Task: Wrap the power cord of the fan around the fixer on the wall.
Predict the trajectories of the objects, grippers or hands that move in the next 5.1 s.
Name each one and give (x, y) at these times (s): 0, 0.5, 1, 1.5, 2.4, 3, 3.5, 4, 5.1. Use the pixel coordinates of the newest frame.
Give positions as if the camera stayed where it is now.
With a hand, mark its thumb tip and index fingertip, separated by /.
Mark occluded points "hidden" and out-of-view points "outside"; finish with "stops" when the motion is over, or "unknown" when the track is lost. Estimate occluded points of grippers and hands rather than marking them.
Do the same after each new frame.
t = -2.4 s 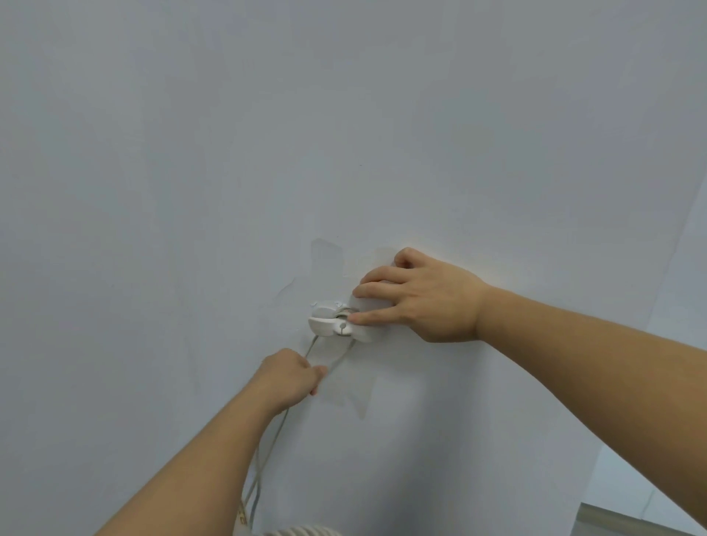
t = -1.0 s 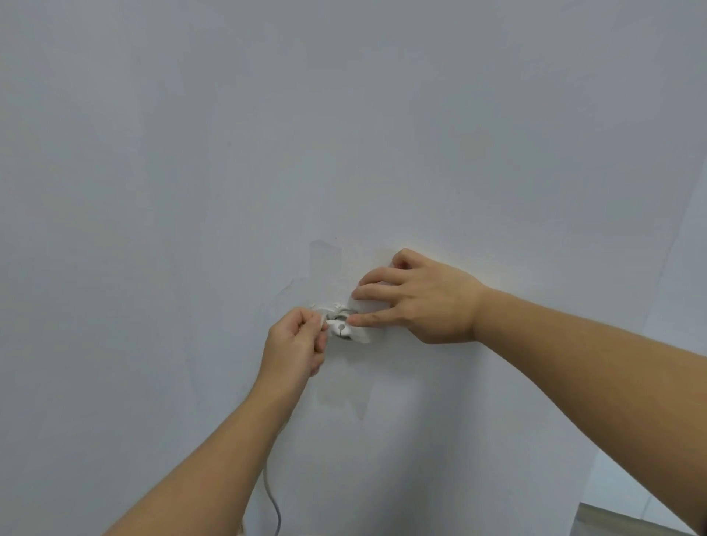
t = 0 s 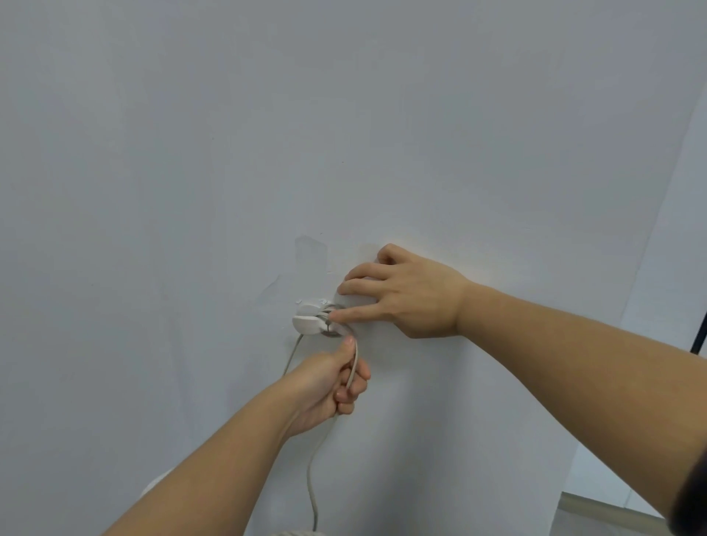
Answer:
white power cord with plug: (355, 365) (372, 360) (386, 372) (372, 374) (396, 345) (341, 363) (307, 353) (282, 330) (318, 339)
left hand: (353, 332)/(365, 374) (375, 334)/(391, 360) (387, 338)/(402, 384) (382, 340)/(381, 391) (401, 350)/(388, 380) (330, 370)/(318, 384) (294, 365)/(275, 371) (288, 318)/(280, 335) (304, 321)/(311, 322)
right hand: (388, 299)/(338, 307) (395, 301)/(344, 313) (392, 301)/(348, 310) (394, 300)/(353, 307) (388, 298)/(349, 305) (389, 295)/(345, 302) (382, 300)/(341, 305) (387, 302)/(342, 308) (348, 310)/(337, 314)

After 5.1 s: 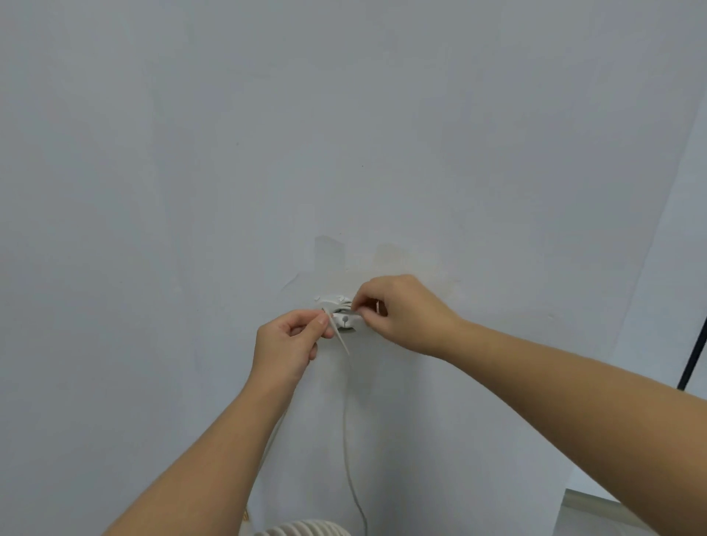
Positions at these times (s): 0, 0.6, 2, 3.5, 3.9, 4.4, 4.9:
white power cord with plug: (337, 334) (347, 323) (387, 367) (363, 385) (334, 391) (319, 340) (304, 326)
left hand: (323, 316)/(330, 318) (325, 317)/(335, 309) (307, 336)/(314, 315) (349, 360)/(367, 348) (348, 348)/(351, 368) (309, 335)/(296, 355) (299, 317)/(292, 330)
right hand: (365, 307)/(354, 310) (349, 329)/(357, 334) (381, 334)/(374, 364) (357, 403)/(351, 415) (358, 388)/(361, 405) (373, 315)/(365, 304) (369, 325)/(324, 306)

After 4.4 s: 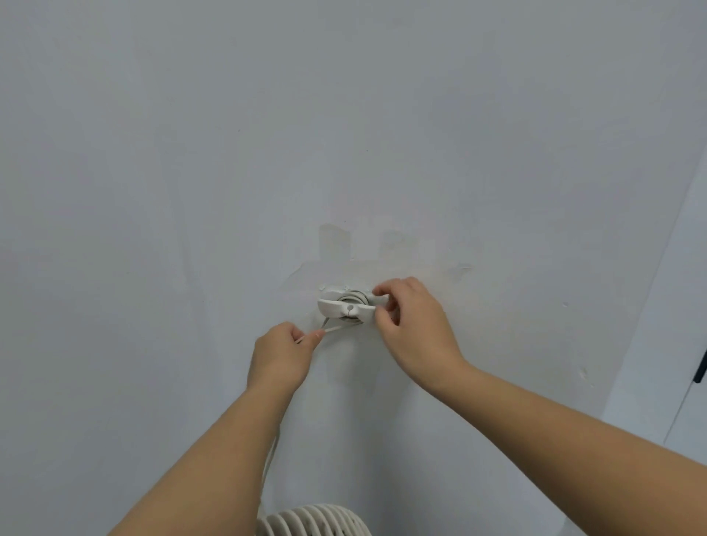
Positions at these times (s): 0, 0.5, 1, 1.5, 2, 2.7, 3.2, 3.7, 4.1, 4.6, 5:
white power cord with plug: (325, 330) (309, 317) (310, 307) (290, 326) (329, 312) (401, 334) (365, 353) (326, 346) (313, 316) (312, 308) (300, 310)
left hand: (315, 326)/(302, 346) (304, 308)/(297, 321) (297, 294)/(301, 317) (268, 313)/(290, 341) (309, 310)/(310, 347) (390, 358)/(390, 371) (351, 372)/(348, 382) (317, 349)/(311, 372) (299, 310)/(301, 326) (301, 299)/(296, 321) (281, 297)/(288, 330)
right hand: (379, 305)/(371, 294) (376, 315)/(330, 297) (365, 313)/(333, 302) (305, 306)/(327, 297) (351, 277)/(348, 276) (414, 295)/(388, 309) (411, 302)/(392, 313) (347, 305)/(320, 300) (349, 306)/(317, 309) (335, 296)/(334, 304) (307, 301)/(334, 297)

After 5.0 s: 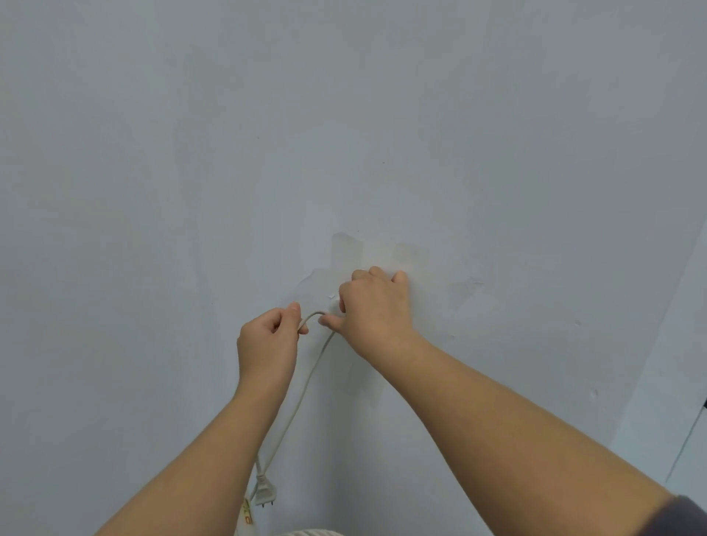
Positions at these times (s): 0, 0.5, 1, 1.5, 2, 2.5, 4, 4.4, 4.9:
white power cord with plug: (310, 316) (321, 318) (390, 329) (412, 348) (396, 352) (373, 352) (377, 346) (359, 345) (356, 306)
left hand: (292, 303)/(297, 336) (288, 314)/(287, 351) (365, 322)/(363, 369) (392, 349)/(380, 380) (385, 375)/(363, 391) (348, 359)/(324, 367) (370, 358)/(363, 378) (348, 345)/(325, 370) (316, 311)/(309, 328)
right hand: (318, 308)/(344, 305) (363, 301)/(352, 283) (414, 292)/(397, 293) (406, 306)/(390, 305) (421, 315)/(391, 308) (419, 318)/(392, 311) (416, 316)/(378, 302) (418, 315)/(385, 301) (418, 316)/(385, 301)

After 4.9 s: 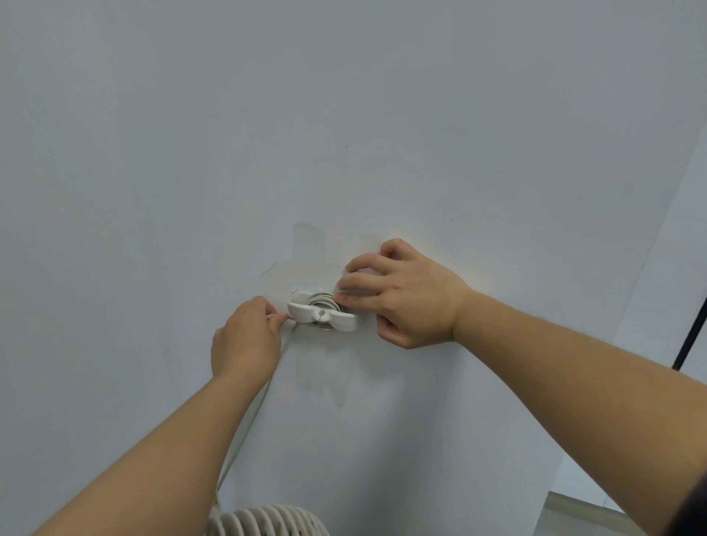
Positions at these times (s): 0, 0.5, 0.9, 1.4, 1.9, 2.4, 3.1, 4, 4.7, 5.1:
white power cord with plug: (320, 301) (319, 299) (319, 300) (283, 308) (287, 314) (288, 323) (311, 304) (332, 304) stops
left hand: (277, 306)/(269, 324) (281, 286)/(283, 301) (267, 283)/(283, 306) (274, 317)/(294, 313) (284, 312)/(286, 311) (289, 315)/(297, 315) (281, 314)/(284, 312) (281, 333)/(292, 297) (319, 379)/(313, 392) (283, 351)/(273, 344)
right hand: (382, 311)/(349, 295) (373, 314)/(346, 295) (360, 309)/(348, 302) (328, 303)/(311, 313) (299, 349)/(284, 338) (290, 328)/(280, 337) (319, 326)/(322, 334) (374, 332)/(373, 336) (345, 339)/(338, 359) (368, 337)/(362, 353)

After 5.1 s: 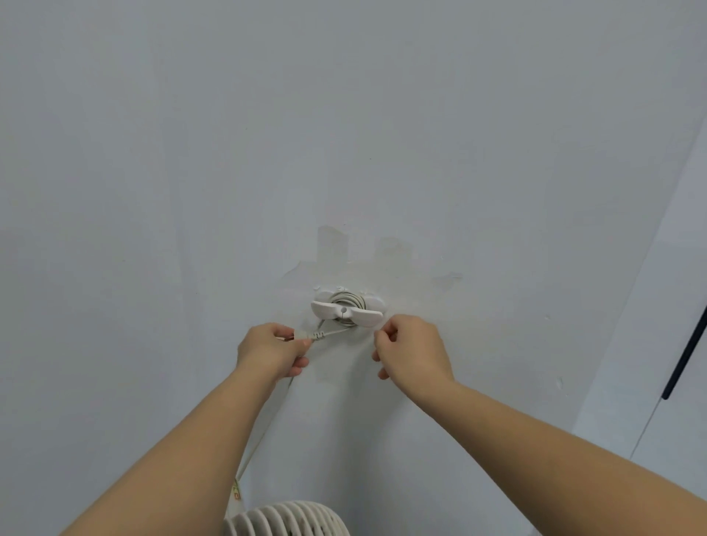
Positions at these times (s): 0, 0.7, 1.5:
white power cord with plug: (347, 302) (346, 300) (325, 298)
left hand: (306, 344)/(296, 337) (300, 304)/(304, 292) (296, 308)/(312, 285)
right hand: (386, 332)/(380, 347) (386, 314)/(381, 315) (338, 306)/(322, 288)

